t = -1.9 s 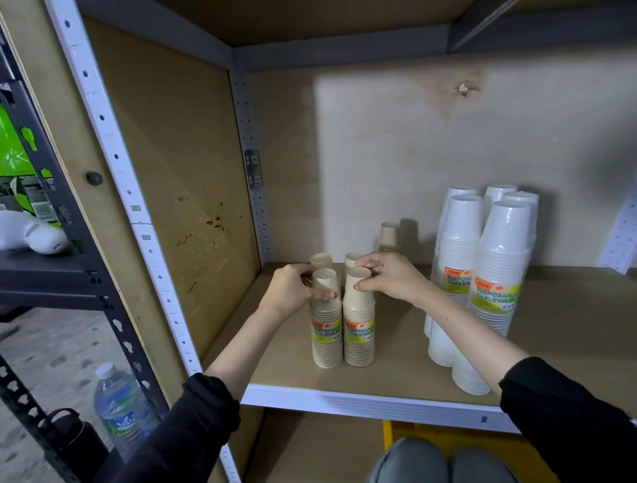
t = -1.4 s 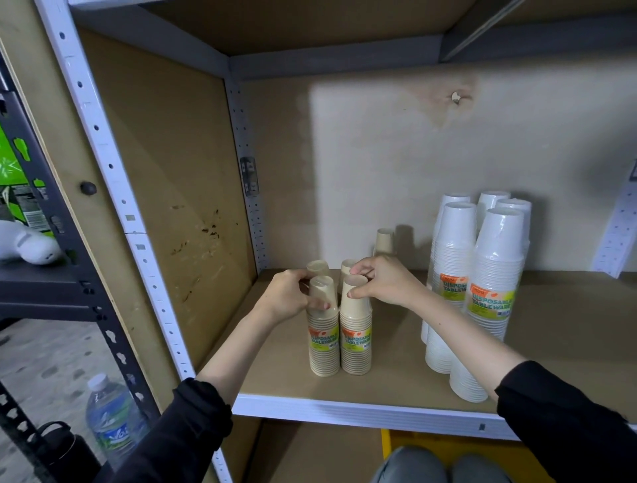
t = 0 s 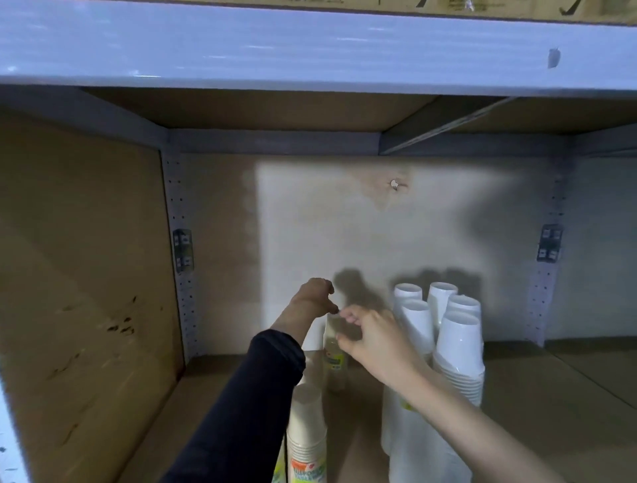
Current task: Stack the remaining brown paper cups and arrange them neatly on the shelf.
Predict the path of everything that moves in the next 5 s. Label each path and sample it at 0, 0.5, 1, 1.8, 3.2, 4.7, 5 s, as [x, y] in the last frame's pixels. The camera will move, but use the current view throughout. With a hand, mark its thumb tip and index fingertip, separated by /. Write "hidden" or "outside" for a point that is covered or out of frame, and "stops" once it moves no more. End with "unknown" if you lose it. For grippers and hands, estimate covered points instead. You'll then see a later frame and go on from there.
wrapped stack of brown paper cups: [335, 357] [335, 357] [333, 354] [209, 367] outside outside outside
left hand: [334, 305]/[330, 288] [337, 314]/[339, 302] [334, 316]/[336, 310] [227, 318]/[229, 293] [278, 457]/[269, 421] [275, 465]/[267, 414] [274, 464]/[267, 413]
right hand: [337, 324]/[336, 304] [330, 328]/[330, 308] [335, 336]/[335, 322] [298, 350]/[300, 324] [295, 400]/[297, 374] [299, 405]/[297, 383] [299, 405]/[297, 383]

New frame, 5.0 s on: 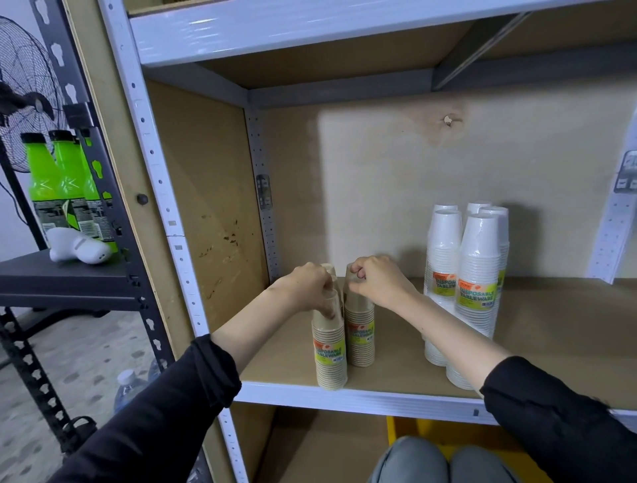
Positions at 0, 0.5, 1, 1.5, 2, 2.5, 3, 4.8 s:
left hand: [335, 312]/[331, 288] [325, 316]/[325, 280] [331, 313]/[325, 287] [332, 309]/[330, 275] [373, 287]/[371, 265] [489, 377]/[479, 359] [592, 360]/[578, 343] unknown
right hand: [352, 280]/[351, 270] [351, 279]/[352, 266] [353, 278]/[354, 268] [353, 278]/[354, 266] [382, 280]/[381, 264] [521, 334]/[513, 309] [615, 330]/[609, 315] [458, 247]/[464, 233]

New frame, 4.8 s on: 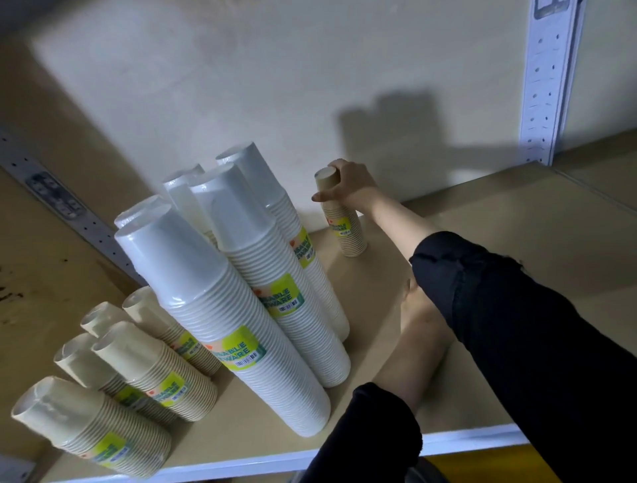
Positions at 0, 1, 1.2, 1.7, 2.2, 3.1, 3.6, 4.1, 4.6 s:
wrapped stack of brown paper cups: [340, 213] [400, 213] [410, 242] [381, 330] [304, 481] [90, 462] [92, 452] [96, 456] [110, 451]
right hand: [312, 198]/[328, 168] [370, 185]/[382, 150] [373, 208]/[388, 162] [339, 269]/[339, 223] [268, 410]/[251, 344] [74, 421]/[45, 395] [71, 414]/[53, 392] [67, 419]/[60, 387] [88, 420]/[81, 379]

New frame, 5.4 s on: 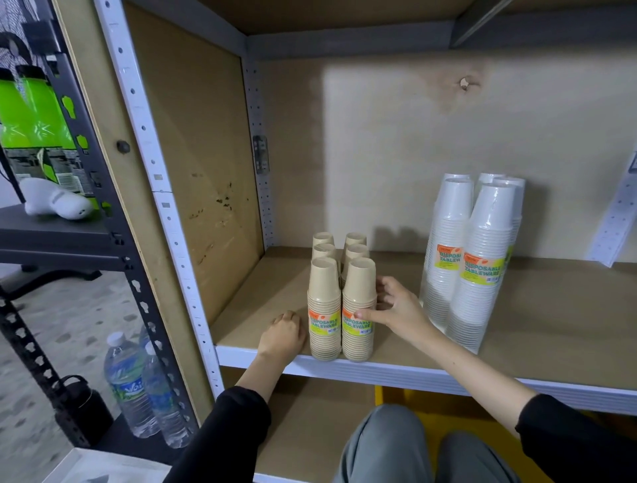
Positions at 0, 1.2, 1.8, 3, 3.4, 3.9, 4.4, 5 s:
left hand: [301, 320]/[297, 319] [320, 351]/[298, 321] [330, 352]/[314, 315] [328, 357]/[314, 315] [329, 357]/[314, 314] [328, 361]/[314, 314] [307, 366]/[310, 319] [366, 398]/[371, 384]
right hand: [355, 316]/[366, 282] [339, 362]/[357, 316] [332, 355]/[362, 311] [338, 357]/[364, 312] [337, 356]/[364, 314] [338, 359]/[364, 314] [351, 371]/[371, 320] [407, 375]/[410, 365]

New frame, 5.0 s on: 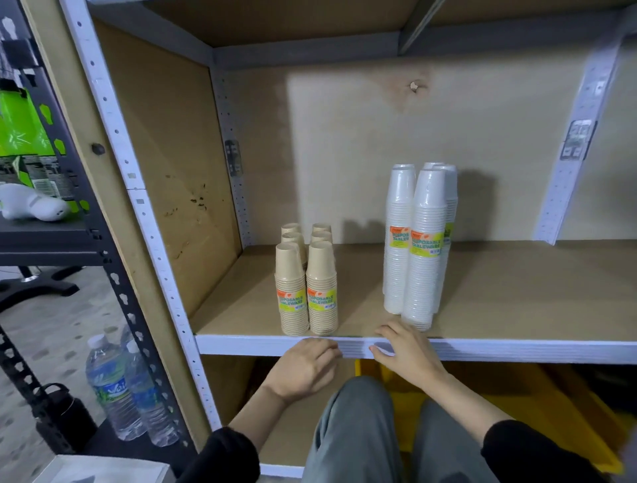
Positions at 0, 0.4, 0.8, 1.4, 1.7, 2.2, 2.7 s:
left hand: [335, 366]/[339, 354] [401, 318]/[386, 294] [403, 326]/[371, 296] [411, 327]/[383, 290] [411, 327]/[384, 290] [412, 326]/[383, 283] [410, 327]/[384, 290]
right hand: [371, 344]/[376, 337] [436, 332]/[461, 340] [426, 325]/[453, 295] [431, 321]/[435, 290] stops

